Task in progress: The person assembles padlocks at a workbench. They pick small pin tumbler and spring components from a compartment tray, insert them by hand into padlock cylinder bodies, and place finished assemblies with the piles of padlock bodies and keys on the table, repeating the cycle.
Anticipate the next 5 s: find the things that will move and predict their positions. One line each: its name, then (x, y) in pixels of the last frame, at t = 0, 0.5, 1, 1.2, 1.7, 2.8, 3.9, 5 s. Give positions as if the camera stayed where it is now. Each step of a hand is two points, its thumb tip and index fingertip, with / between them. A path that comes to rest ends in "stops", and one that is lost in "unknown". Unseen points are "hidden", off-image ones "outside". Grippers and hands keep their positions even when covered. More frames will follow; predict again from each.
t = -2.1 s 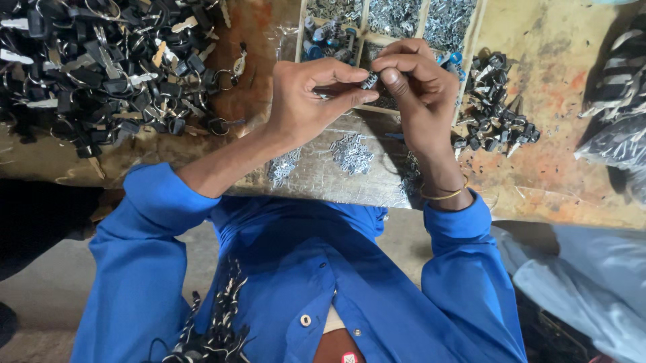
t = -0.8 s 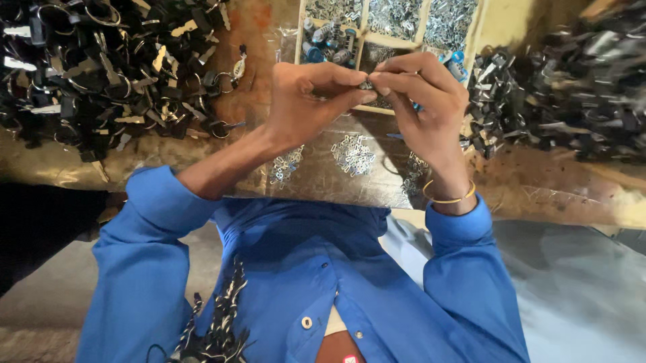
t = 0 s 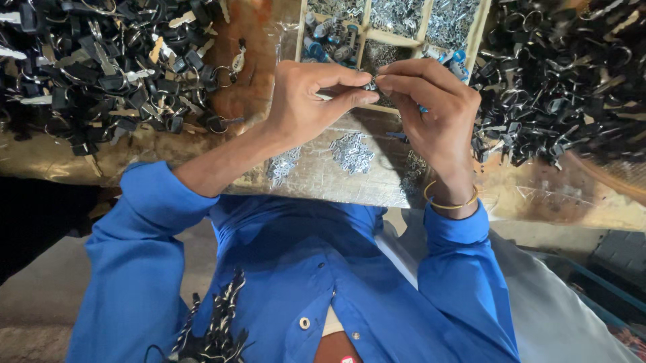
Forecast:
left hand: (368, 97)/(367, 76) (366, 90)/(364, 73) (363, 88)/(364, 73) (360, 91)/(362, 77) (366, 84)/(368, 68) (360, 83)/(361, 71) (360, 86)/(359, 74) (357, 88)/(357, 76)
right hand: (389, 87)/(383, 78) (391, 70)/(388, 68) (381, 76)/(384, 74) (377, 82)/(376, 76) (415, 56)/(418, 33) (386, 80)/(382, 70) (381, 80)/(383, 73) (382, 72)/(382, 68)

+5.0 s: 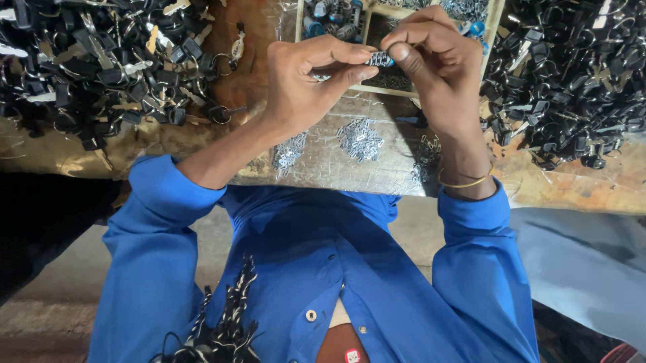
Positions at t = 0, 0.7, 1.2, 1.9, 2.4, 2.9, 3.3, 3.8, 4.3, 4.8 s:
blue-capped lock cylinder: (380, 59) (379, 60) (372, 63) (258, 166) (261, 197) (307, 196) (313, 190) (312, 193) (310, 191) (314, 195)
left hand: (364, 68)/(364, 55) (367, 68)/(367, 55) (360, 73)/(356, 61) (255, 175)/(241, 161) (262, 202)/(251, 194) (306, 205)/(300, 193) (310, 200)/(303, 188) (308, 201)/(302, 193) stops
right hand: (392, 49)/(392, 45) (397, 68)/(390, 49) (428, 122)/(432, 114) (301, 185)/(311, 152) (295, 203)/(286, 184) (345, 192)/(352, 188) (328, 198)/(333, 194) (332, 196)/(326, 185) (336, 210)/(336, 205) (321, 202)/(331, 195)

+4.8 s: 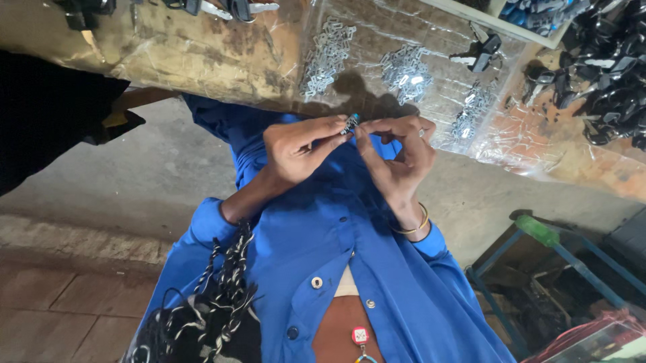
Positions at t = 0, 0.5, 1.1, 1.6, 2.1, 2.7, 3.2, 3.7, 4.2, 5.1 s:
blue-capped lock cylinder: (349, 124) (359, 132) (359, 124) (323, 112) (333, 118) (362, 134) (347, 121) (347, 121) (354, 120) (368, 131)
left hand: (341, 135)/(338, 121) (352, 143)/(348, 129) (350, 134)/(347, 120) (314, 126)/(311, 112) (327, 133)/(322, 120) (349, 148)/(351, 139) (339, 135)/(334, 120) (341, 135)/(336, 120) (347, 134)/(344, 119) (353, 144)/(356, 133)
right hand: (356, 133)/(370, 126) (432, 129)/(457, 110) (370, 137)/(378, 130) (339, 123)/(342, 102) (351, 154)/(351, 145) (367, 142)/(376, 137) (362, 144)/(391, 112) (378, 148)/(379, 146) (374, 134)/(381, 129) (367, 148)/(373, 141)

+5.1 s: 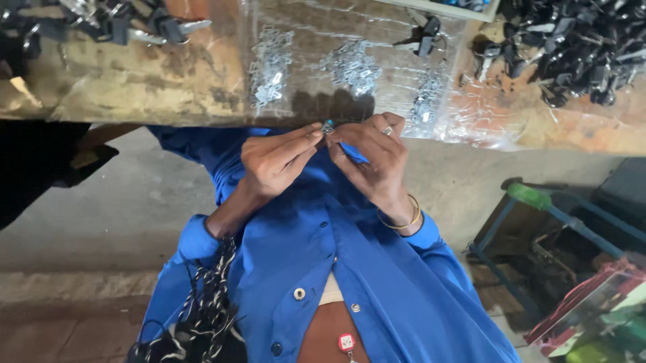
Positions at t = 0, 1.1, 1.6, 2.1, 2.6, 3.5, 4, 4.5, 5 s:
blue-capped lock cylinder: (327, 128) (317, 120) (316, 133) (316, 150) (320, 137) (300, 140) (318, 187) hidden hidden
black-headed keys on a ring: (425, 36) (425, 36) (425, 36) (425, 36) (422, 156) (338, 137) (332, 186) hidden hidden
left hand: (316, 143)/(316, 132) (313, 135)/(305, 118) (310, 143)/(304, 127) (314, 153)/(285, 151) (310, 136)/(271, 139) (291, 142)/(253, 148) (308, 181)/(286, 168) (284, 157)/(287, 157) (309, 72)/(315, 40)
right hand: (329, 145)/(332, 138) (328, 134)/(330, 128) (325, 147)/(327, 115) (340, 146)/(339, 136) (416, 142)/(431, 126) (345, 148)/(343, 137) (347, 185)/(334, 183) (497, 18)/outside (510, 67)/(515, 65)

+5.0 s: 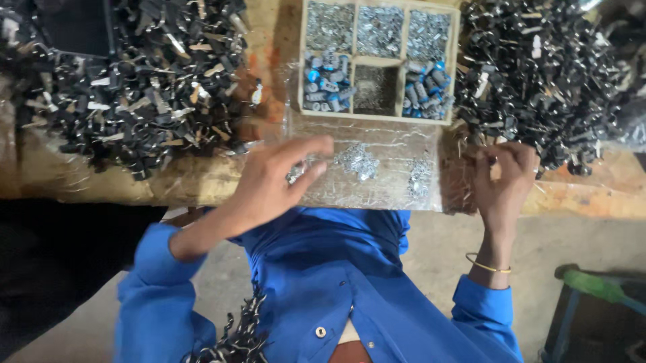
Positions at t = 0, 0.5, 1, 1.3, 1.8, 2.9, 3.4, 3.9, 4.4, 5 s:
blue-capped lock cylinder: hidden hidden hidden (391, 90) (370, 76) (367, 73) (366, 78) (369, 76) stops
black-headed keys on a ring: (457, 146) (458, 145) (409, 138) (409, 138) (409, 138) hidden hidden hidden hidden hidden
left hand: (324, 168)/(327, 149) (432, 114)/(438, 95) (439, 117)/(441, 112) (398, 99)/(395, 82) (362, 87)/(363, 72) (363, 86)/(363, 68) (364, 90)/(362, 74) (363, 87)/(362, 72) (366, 91)/(364, 76) (367, 90)/(366, 77)
right hand: (483, 156)/(487, 155) (477, 156)/(481, 152) (411, 160)/(418, 146) (417, 120)/(420, 112) (391, 89)/(389, 81) (385, 72)/(382, 66) (376, 76)/(373, 68) (382, 75)/(378, 67) (377, 80)/(374, 73) (379, 82)/(376, 74)

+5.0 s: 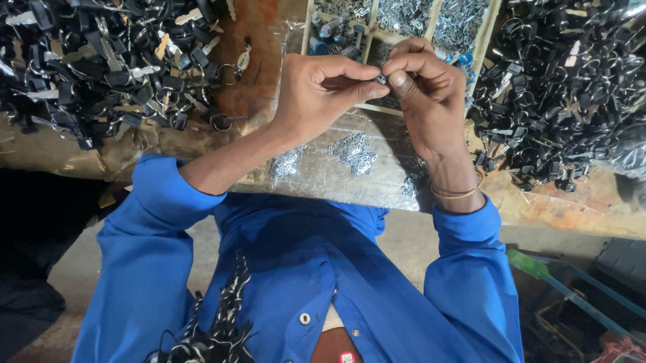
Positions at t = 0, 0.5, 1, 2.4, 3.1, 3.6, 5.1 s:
left hand: (376, 88)/(377, 71) (378, 89)/(375, 74) (371, 82)/(375, 64) (371, 83)/(372, 69) (370, 82)/(371, 70) (372, 83)/(373, 71) (362, 84)/(363, 74)
right hand: (391, 81)/(389, 71) (383, 84)/(382, 76) (391, 81)/(402, 74) (401, 73)/(407, 64) (388, 78)/(387, 70) (391, 72)/(391, 64) (394, 74)/(397, 66)

